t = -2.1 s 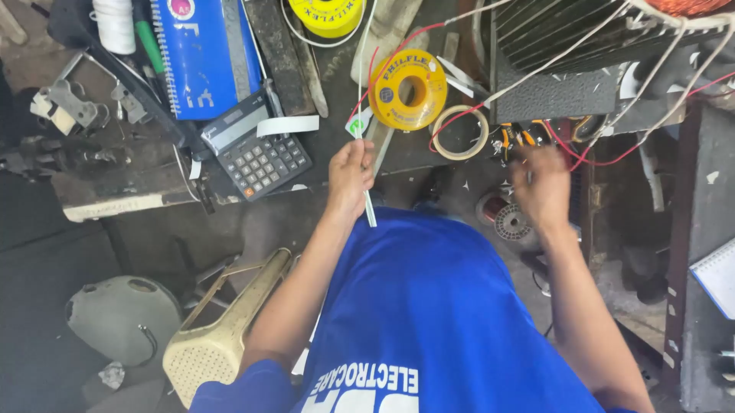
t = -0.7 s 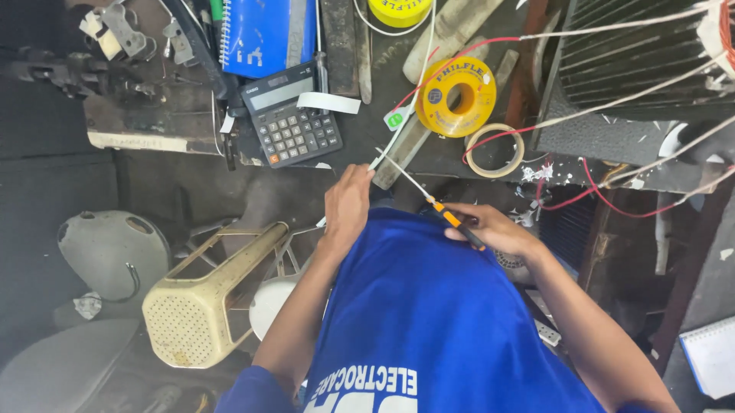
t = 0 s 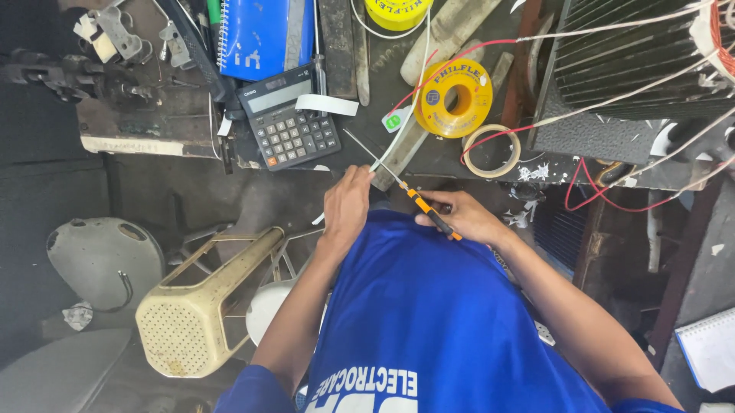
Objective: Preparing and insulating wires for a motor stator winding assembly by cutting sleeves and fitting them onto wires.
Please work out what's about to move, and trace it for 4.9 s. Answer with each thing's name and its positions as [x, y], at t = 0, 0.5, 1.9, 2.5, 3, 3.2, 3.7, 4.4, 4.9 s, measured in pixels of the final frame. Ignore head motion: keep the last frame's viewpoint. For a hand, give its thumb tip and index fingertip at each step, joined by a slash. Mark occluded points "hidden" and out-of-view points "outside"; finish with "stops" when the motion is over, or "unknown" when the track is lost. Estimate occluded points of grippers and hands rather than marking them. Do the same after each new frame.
orange and black scissors: [411, 193] [408, 190] [489, 206] [573, 177] [570, 167] [563, 168] [575, 179] stops
long white sleeving tube: [419, 89] [420, 76] [420, 49] [420, 49] [420, 49] [399, 110] [453, 71] [520, 76] [496, 85]
bunch of short white sleeves: [345, 195] [345, 194] [355, 165] [380, 107] [368, 125] [366, 163] [419, 165] [472, 163] [468, 164]
left hand: [373, 175]/[370, 173] [372, 172]/[369, 171] [365, 153]/[365, 156] [394, 99]/[384, 89] [387, 117]/[383, 124] [386, 134]/[384, 143] [438, 128]/[436, 134] [481, 108]/[496, 133] [473, 105]/[491, 129]
right hand: [417, 223]/[417, 197] [414, 218]/[414, 195] [487, 238]/[495, 203] [563, 193]/[577, 173] [570, 170]/[573, 155] [559, 171]/[559, 155] [513, 245]/[502, 237] [487, 201]/[486, 196] [464, 207]/[461, 205]

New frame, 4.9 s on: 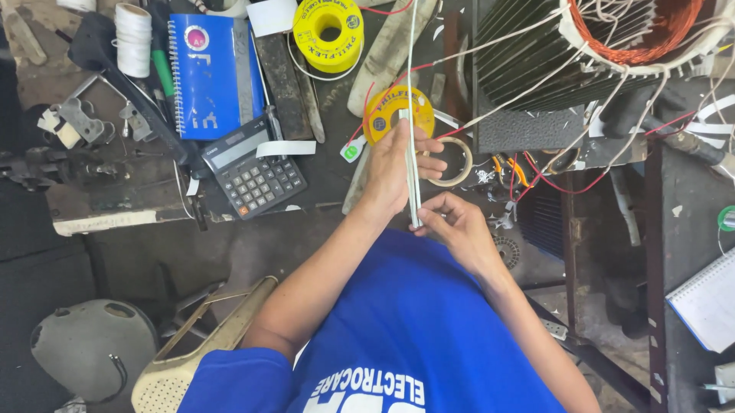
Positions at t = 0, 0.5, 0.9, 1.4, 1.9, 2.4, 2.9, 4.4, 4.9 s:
orange and black scissors: [511, 168] [511, 168] [511, 168] [511, 168] [511, 168] [511, 168] [503, 166] [378, 202] [376, 200]
long white sleeving tube: [410, 98] [413, 103] [413, 102] [432, 96] [427, 107] [369, 82] [334, 123] [341, 160] [346, 150]
bunch of short white sleeves: [410, 172] [411, 173] [412, 173] [417, 179] [415, 184] [367, 174] [335, 185] [322, 212] [322, 214]
left hand: [400, 119]/[423, 137] [402, 120]/[426, 136] [402, 120]/[424, 137] [423, 131]/[438, 148] [417, 133]/[433, 150] [359, 126]/[376, 144] [338, 138]/[351, 157] [350, 193]/[344, 198] [349, 193]/[341, 198]
right hand: [416, 213]/[415, 211] [415, 215]/[416, 216] [419, 221]/[421, 208] [408, 245]/[399, 226] [406, 247]/[396, 231] [499, 195]/[505, 174] [507, 183]/[516, 160] [394, 228]/[392, 205] [389, 226]/[386, 203]

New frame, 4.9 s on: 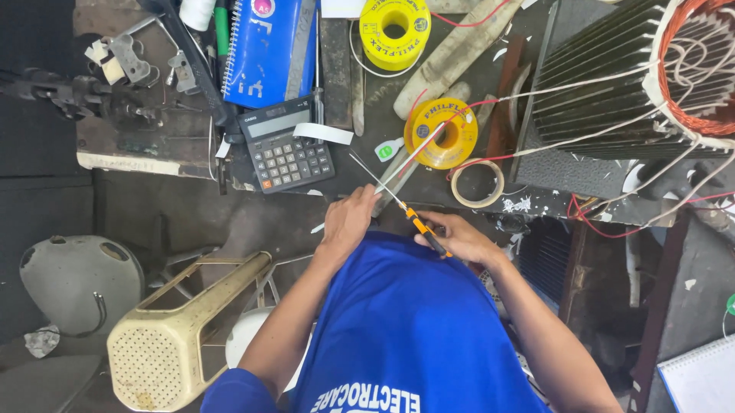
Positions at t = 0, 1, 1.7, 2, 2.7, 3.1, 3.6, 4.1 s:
orange and black scissors: [409, 211] [531, 265] [540, 204] [532, 201] [552, 207] stops
long white sleeving tube: [408, 162] [418, 130] stops
bunch of short white sleeves: [348, 211] [369, 132] [370, 151] [396, 169] [365, 181] [416, 210] [430, 206] [422, 196]
short white sleeve: hidden hidden hidden hidden hidden hidden [404, 213] [379, 195]
left hand: [380, 197]/[370, 200] [383, 131]/[374, 132] [386, 116]/[396, 129] [395, 131]/[411, 128] [366, 146]/[375, 139] [418, 175]/[430, 174] [415, 189]/[415, 201] [400, 176]/[395, 178]
right hand: [414, 240]/[413, 215] [531, 294]/[536, 268] [538, 215]/[549, 206] [540, 213]/[543, 197] [495, 240]/[498, 227] [416, 235]/[413, 226] [417, 217]/[418, 216] [413, 194]/[414, 202]

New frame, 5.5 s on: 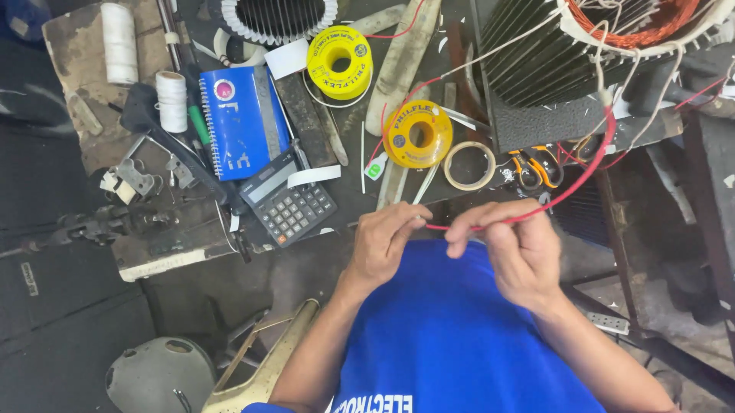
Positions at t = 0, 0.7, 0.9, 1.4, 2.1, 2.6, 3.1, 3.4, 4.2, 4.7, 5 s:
short white sleeve: [416, 223] [432, 227] [431, 225] [425, 237] [449, 195] [472, 175] [486, 164] [491, 163] [496, 164] [455, 214] [460, 223]
red and white lead wire: [606, 109] [627, 100] [617, 100] [520, 146] [506, 156] [495, 157] [502, 145] [508, 142] [512, 145] [500, 162] [514, 163]
left hand: [422, 217]/[435, 216] [440, 228]/[448, 221] [440, 227]/[447, 218] [432, 239]/[441, 239] [456, 194]/[458, 200] [487, 173]/[486, 180] [493, 166]/[498, 176] [505, 166]/[503, 172] [499, 169]/[505, 172] [420, 264]/[429, 275] [424, 270]/[430, 280]
right hand: [495, 227]/[478, 220] [511, 229]/[495, 224] [489, 218]/[475, 214] [458, 218]/[450, 212] [489, 173]/[472, 165] [490, 163]/[480, 164] [502, 144]/[494, 149] [502, 146]/[496, 151] [508, 146]/[500, 156] [492, 175]/[478, 179] [515, 169]/[494, 177]

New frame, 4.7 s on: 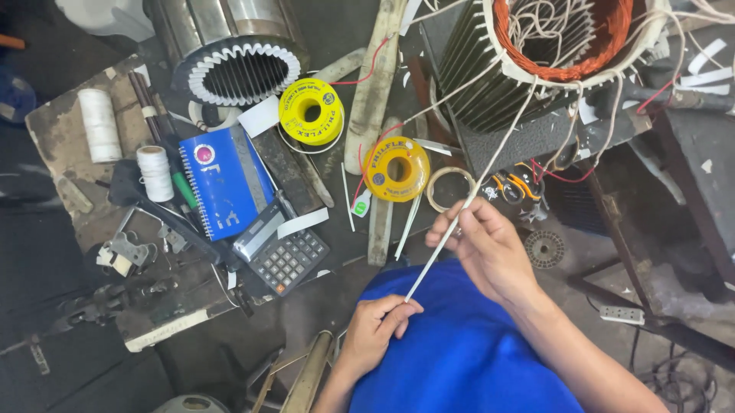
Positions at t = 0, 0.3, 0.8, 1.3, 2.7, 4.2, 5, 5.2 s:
short white sleeve: [436, 252] [442, 262] [445, 256] [442, 257] [435, 259] [490, 273] [495, 244] [485, 244]
red and white lead wire: [472, 195] [485, 196] [487, 186] [482, 185] [476, 188] [500, 185] [515, 186] [508, 179]
left hand: [412, 304]/[422, 314] [416, 310]/[425, 318] [413, 310]/[421, 315] [414, 313]/[418, 316] [406, 311]/[411, 314] [502, 186]/[504, 215] [517, 180]/[533, 199] [512, 174]/[521, 198]
right hand: [464, 214]/[451, 219] [483, 208]/[465, 218] [486, 195]/[473, 208] [476, 191]/[470, 206] [467, 232]/[426, 222] [485, 341]/[472, 334] [508, 233]/[495, 217] [498, 211]/[475, 216]

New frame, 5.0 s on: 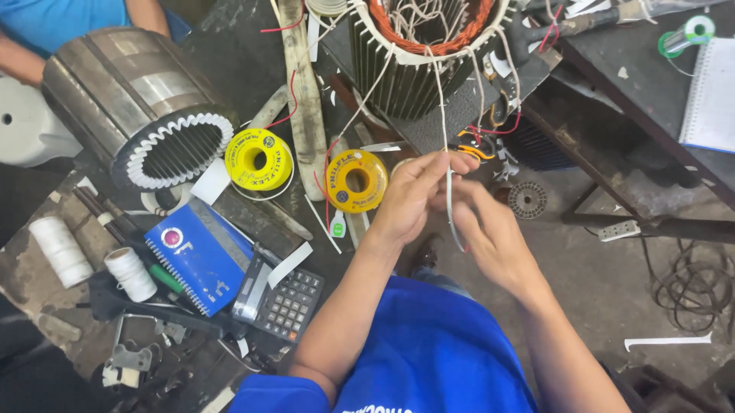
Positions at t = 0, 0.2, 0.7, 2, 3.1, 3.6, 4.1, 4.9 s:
short white sleeve: [451, 212] [443, 216] [439, 241] [418, 200] [436, 224] [449, 206] [433, 222] [435, 214]
red and white lead wire: [447, 155] [438, 151] [418, 159] [408, 130] [422, 136] [441, 145] [413, 145] [427, 132]
left hand: [445, 149]/[467, 160] [438, 145]/[456, 163] [419, 165]/[433, 188] [400, 128]/[422, 152] [425, 141]/[438, 161] [448, 137]/[468, 157] [415, 149]/[438, 155] [426, 129]/[439, 159]
right hand: [457, 198]/[444, 189] [443, 183]/[426, 195] [463, 306]/[444, 312] [437, 244]/[426, 255] [449, 297]/[446, 295] [451, 155]/[430, 174] [448, 278]/[433, 279] [458, 294]/[445, 284]

